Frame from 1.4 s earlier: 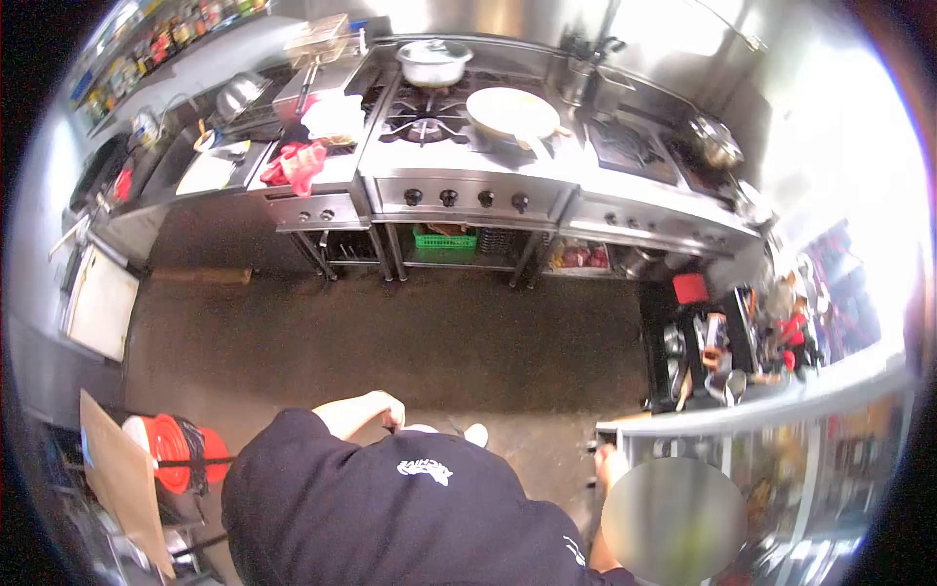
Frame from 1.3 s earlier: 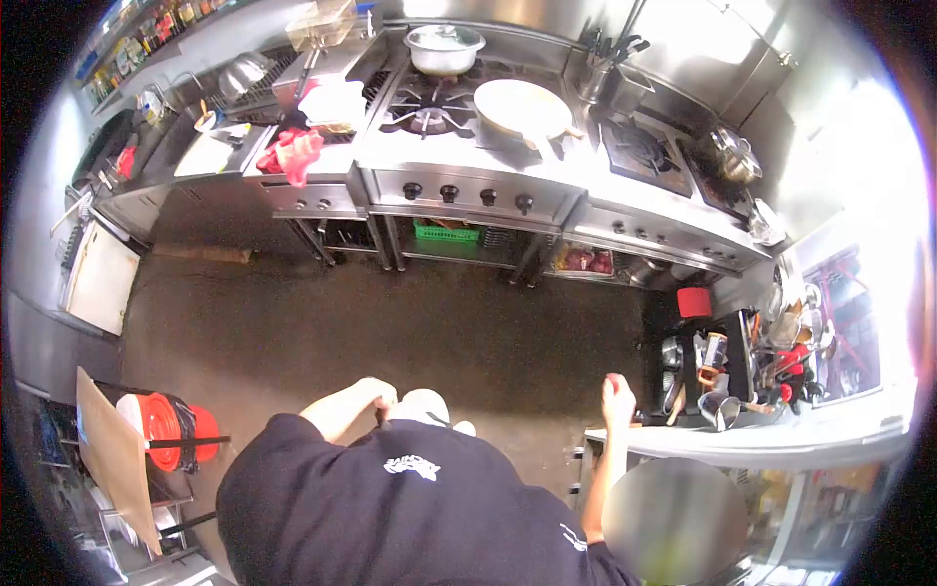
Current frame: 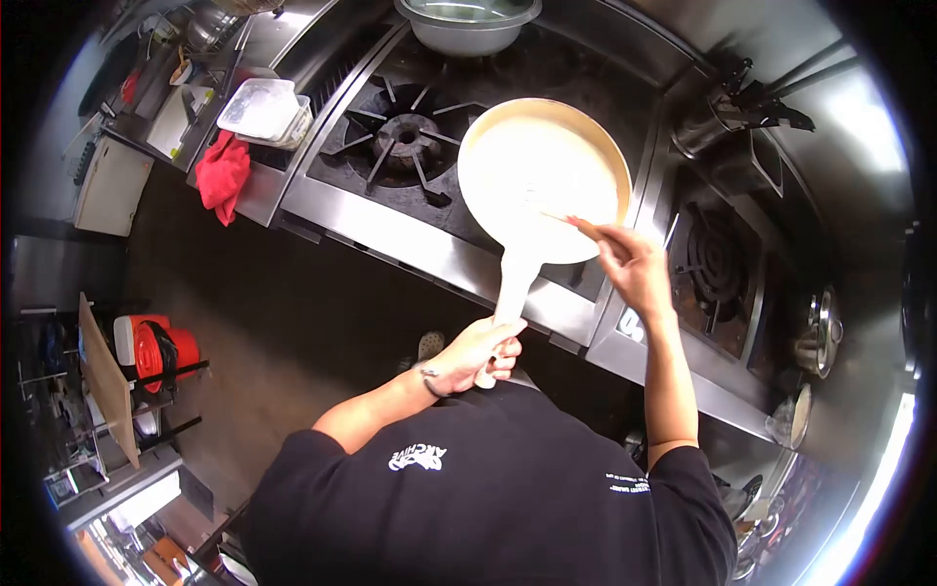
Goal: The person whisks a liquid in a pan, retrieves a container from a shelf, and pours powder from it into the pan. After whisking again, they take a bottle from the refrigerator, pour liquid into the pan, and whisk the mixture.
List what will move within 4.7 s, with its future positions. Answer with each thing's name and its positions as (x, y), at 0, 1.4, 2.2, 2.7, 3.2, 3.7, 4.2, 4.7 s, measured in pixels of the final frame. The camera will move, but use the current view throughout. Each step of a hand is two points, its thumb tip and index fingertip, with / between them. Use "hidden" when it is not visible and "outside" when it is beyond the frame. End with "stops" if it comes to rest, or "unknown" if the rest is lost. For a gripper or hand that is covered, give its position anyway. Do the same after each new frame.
red whisk with wooden handle: (568, 221) (561, 246) (542, 227) (570, 211) (604, 266) (598, 285) (674, 342) (669, 415)
left hand: (521, 321)/(521, 328) (515, 349)/(506, 359) (516, 347)/(508, 358) (515, 347)/(508, 356) (514, 350)/(507, 357) (503, 341)/(509, 366) (428, 348)/(423, 346) (392, 386)/(388, 383)
right hand: (605, 248)/(602, 233) (581, 261)/(578, 249) (553, 248)/(563, 243) (575, 233)/(574, 208) (626, 310)/(626, 291) (597, 331)/(613, 312) (650, 364)/(670, 363) (521, 516)/(544, 501)

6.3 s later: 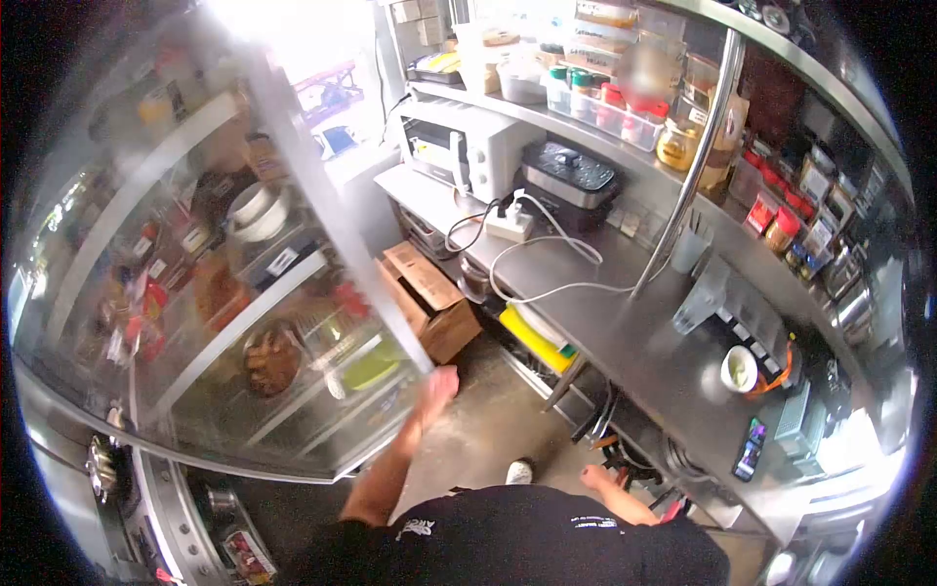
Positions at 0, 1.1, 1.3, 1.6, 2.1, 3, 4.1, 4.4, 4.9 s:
clear plastic container of garlic powder: hidden (484, 28) (463, 25) (483, 84) (480, 194) outside hidden hidden hidden
clear plastic container lid: hidden (482, 18) (460, 13) (478, 64) (469, 159) outside hidden hidden hidden
left hand: (447, 385)/(446, 379) (486, 29)/(453, 18) (458, 27)/(430, 21) (462, 89)/(437, 73) (436, 215)/(405, 173) outside unknown
right hand: (580, 473)/(579, 474) (583, 419)/(584, 430) (584, 415)/(585, 427) (588, 417)/(589, 428) (561, 455)/(562, 453) outside unknown

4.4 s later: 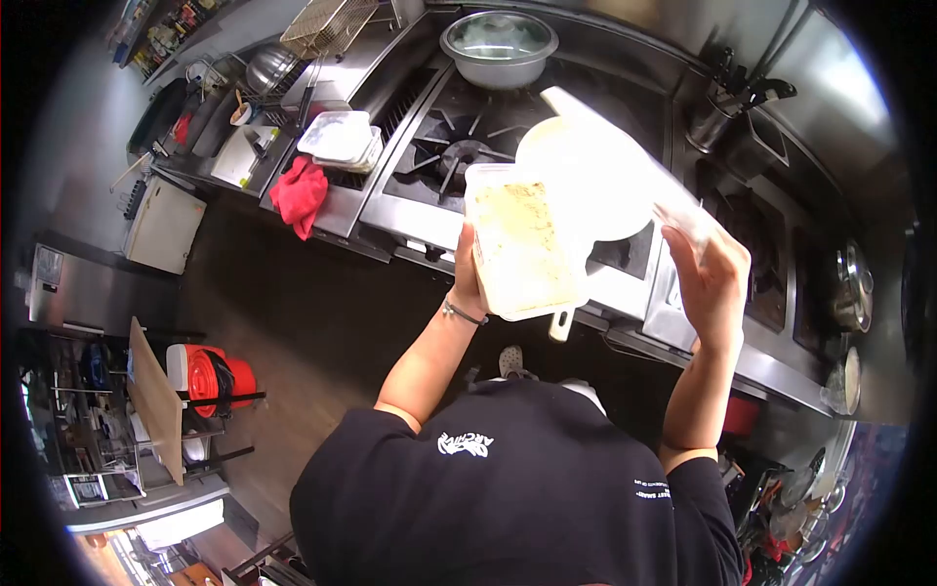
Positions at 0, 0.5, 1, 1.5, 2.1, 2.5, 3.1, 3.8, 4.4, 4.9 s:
clear plastic container of garlic powder: (524, 243) (529, 195) (537, 185) (540, 183) (541, 197) (542, 199) (558, 208) (569, 209) (570, 224) (569, 216)
clear plastic container lid: (632, 167) (639, 188) (629, 175) (620, 158) (635, 153) (625, 151) (627, 165) (656, 162) (657, 160) (636, 188)
left hand: (466, 214)/(536, 200) (479, 202)/(518, 171) (503, 190)/(527, 165) (507, 188)/(531, 160) (478, 207)/(523, 162) (487, 198)/(529, 170) (497, 207)/(544, 177) (493, 210)/(551, 169) (502, 212)/(550, 180) (506, 204)/(555, 174)
right hand: (672, 232)/(665, 205) (668, 219)/(666, 196) (655, 196)/(654, 182) (642, 183)/(641, 165) (661, 199)/(669, 170) (651, 198)/(653, 173) (655, 211)/(658, 184) (680, 209)/(684, 182) (684, 214)/(691, 186) (674, 232)/(675, 205)

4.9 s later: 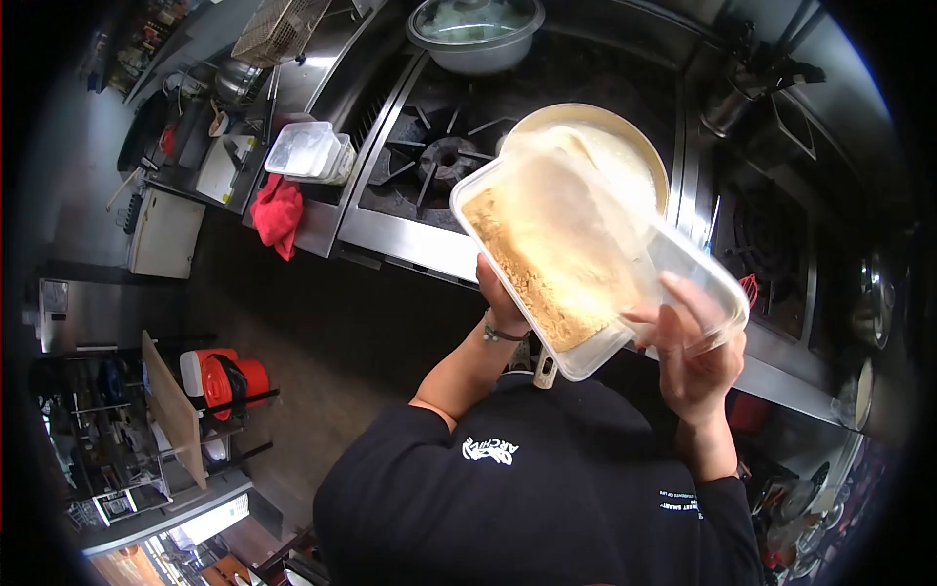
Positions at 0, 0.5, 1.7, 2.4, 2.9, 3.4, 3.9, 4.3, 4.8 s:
clear plastic container of garlic powder: (550, 259) (535, 237) (549, 247) (531, 211) (477, 222) (507, 228) (545, 246) hidden hidden
clear plastic container lid: (632, 249) (654, 238) (621, 261) (660, 230) (637, 162) (674, 198) (707, 250) (673, 258) (636, 289)
left hand: (470, 254)/(536, 201) (445, 275)/(498, 190) (478, 272)/(519, 196) (479, 209)/(519, 177) (427, 222)/(464, 184) (436, 232)/(481, 190) (468, 266)/(524, 202) unknown
right hand: (677, 314)/(683, 280) (693, 299)/(700, 262) (675, 296)/(672, 260) (701, 253)/(690, 232) (659, 208)/(663, 186) (721, 234)/(719, 204) (730, 317)/(740, 278) (707, 324)/(711, 289) (680, 335)/(678, 297)

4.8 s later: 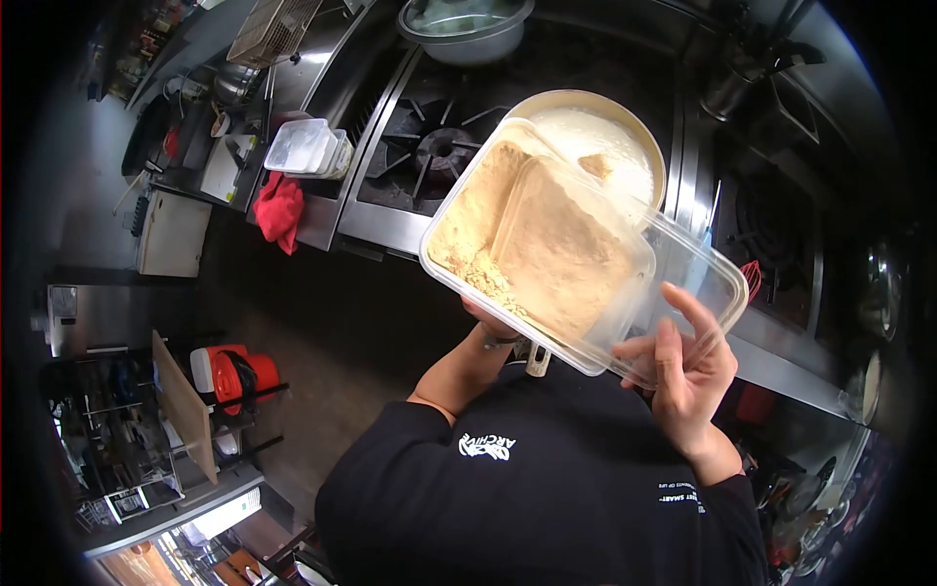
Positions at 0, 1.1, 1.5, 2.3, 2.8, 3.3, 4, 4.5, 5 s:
clear plastic container of garlic powder: hidden (492, 227) (500, 229) (515, 234) (513, 253) (530, 258) (464, 226) (496, 226) (531, 255)
clear plastic container lid: (618, 272) (628, 147) (631, 150) (687, 185) (622, 227) (592, 255) (636, 176) (679, 170) (620, 242)
right hand: (666, 321)/(663, 280) (655, 178)/(660, 157) (651, 192)/(655, 176) (720, 274)/(723, 236) (654, 284)/(649, 257) (645, 291)/(629, 273) (678, 224)/(679, 207) (700, 228)/(696, 205) (660, 296)/(649, 272)

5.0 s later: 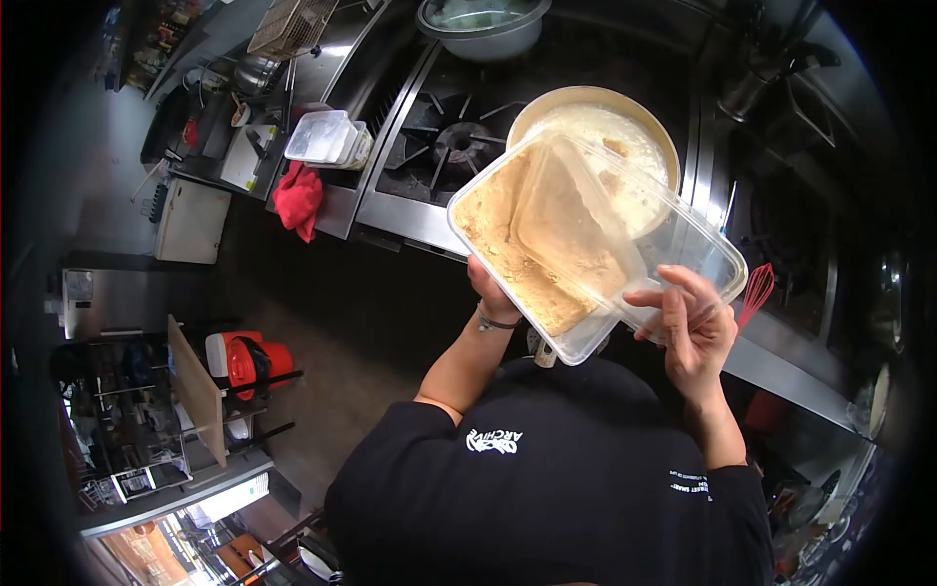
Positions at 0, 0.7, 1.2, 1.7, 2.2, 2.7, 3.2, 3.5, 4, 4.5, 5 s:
clear plastic container of garlic powder: (542, 246) (546, 241) (518, 236) (517, 239) (534, 213) (474, 204) (472, 211) (488, 202) (522, 195) (543, 209) (562, 230)
clear plastic container lid: (627, 234) (608, 247) (646, 281) (603, 269) (613, 230) (676, 149) (643, 142) (642, 139) (596, 177) (574, 195) (569, 223)
left hand: (463, 247)/(518, 188) (468, 268)/(520, 187) (437, 254)/(481, 184) (442, 272)/(481, 202) (475, 220)/(514, 174) (424, 209)/(457, 168) (413, 216)/(453, 174) (430, 203)/(473, 164) (464, 185)/(504, 154) (477, 192)/(539, 156) (494, 205)/(562, 173)
right hand: (665, 289)/(655, 265) (665, 276)/(643, 265) (691, 318)/(678, 297) (646, 300)/(634, 282) (670, 248)/(650, 240) (693, 191)/(688, 172) (660, 193)/(662, 180) (664, 194)/(663, 178) (658, 228)/(640, 200) (632, 270)/(604, 222) (607, 314)/(594, 250)

